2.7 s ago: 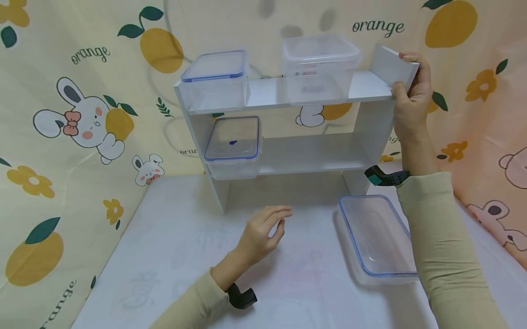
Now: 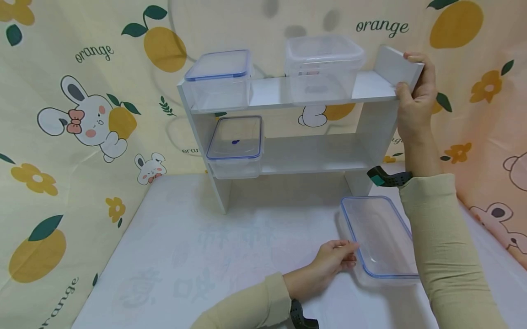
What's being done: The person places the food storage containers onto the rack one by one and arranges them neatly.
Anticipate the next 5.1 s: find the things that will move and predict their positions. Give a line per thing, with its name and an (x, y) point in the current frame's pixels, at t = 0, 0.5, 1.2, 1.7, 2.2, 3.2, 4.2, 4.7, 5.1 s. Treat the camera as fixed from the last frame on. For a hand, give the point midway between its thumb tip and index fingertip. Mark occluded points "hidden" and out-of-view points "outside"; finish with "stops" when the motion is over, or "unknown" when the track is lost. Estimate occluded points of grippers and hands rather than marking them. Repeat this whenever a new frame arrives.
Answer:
large clear rectangular container with blue-rimmed lid: (380, 240) (381, 240) (379, 241) (373, 241) (364, 241) (349, 242) (340, 233) (337, 229) (333, 227)
left hand: (361, 245) (362, 244) (359, 246) (355, 248) (343, 248) (328, 250) (317, 240) (314, 235) (310, 234)

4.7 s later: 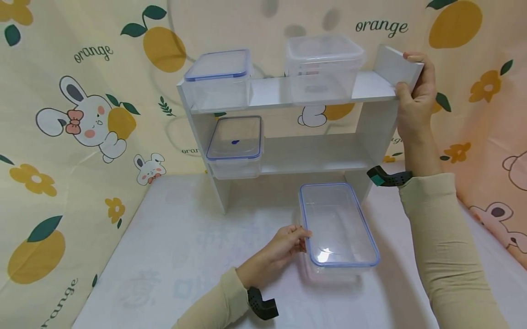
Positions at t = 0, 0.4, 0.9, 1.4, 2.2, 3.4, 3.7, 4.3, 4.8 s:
large clear rectangular container with blue-rimmed lid: (337, 228) (333, 227) (327, 219) (326, 219) (323, 216) (322, 203) (321, 200) (320, 191) (319, 187)
left hand: (314, 235) (310, 234) (303, 229) (300, 227) (297, 226) (293, 214) (293, 209) (293, 200) (293, 196)

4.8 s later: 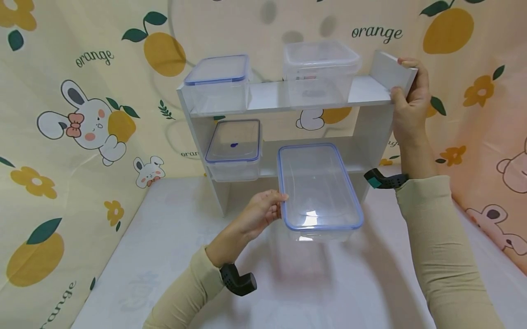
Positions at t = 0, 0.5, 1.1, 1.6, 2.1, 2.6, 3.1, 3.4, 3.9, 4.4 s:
large clear rectangular container with blue-rimmed lid: (317, 189) (317, 184) (317, 181) (316, 179) (318, 176) (320, 171) (321, 169) (320, 167) (319, 165) (317, 158)
left hand: (291, 198) (292, 193) (291, 189) (290, 186) (291, 183) (294, 180) (296, 177) (296, 175) (295, 170) (295, 164)

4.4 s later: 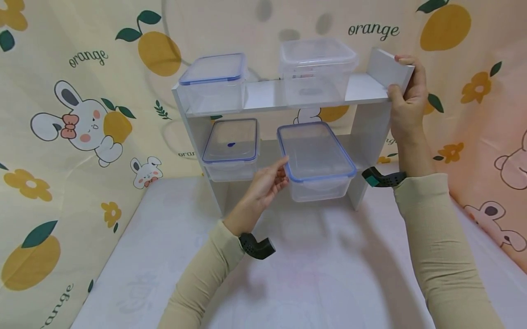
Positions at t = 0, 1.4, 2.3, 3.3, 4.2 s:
large clear rectangular container with blue-rimmed lid: (315, 157) (315, 156) (315, 156) (313, 154) (309, 146)
left hand: (292, 164) (291, 182) (340, 197) (338, 186) (329, 176)

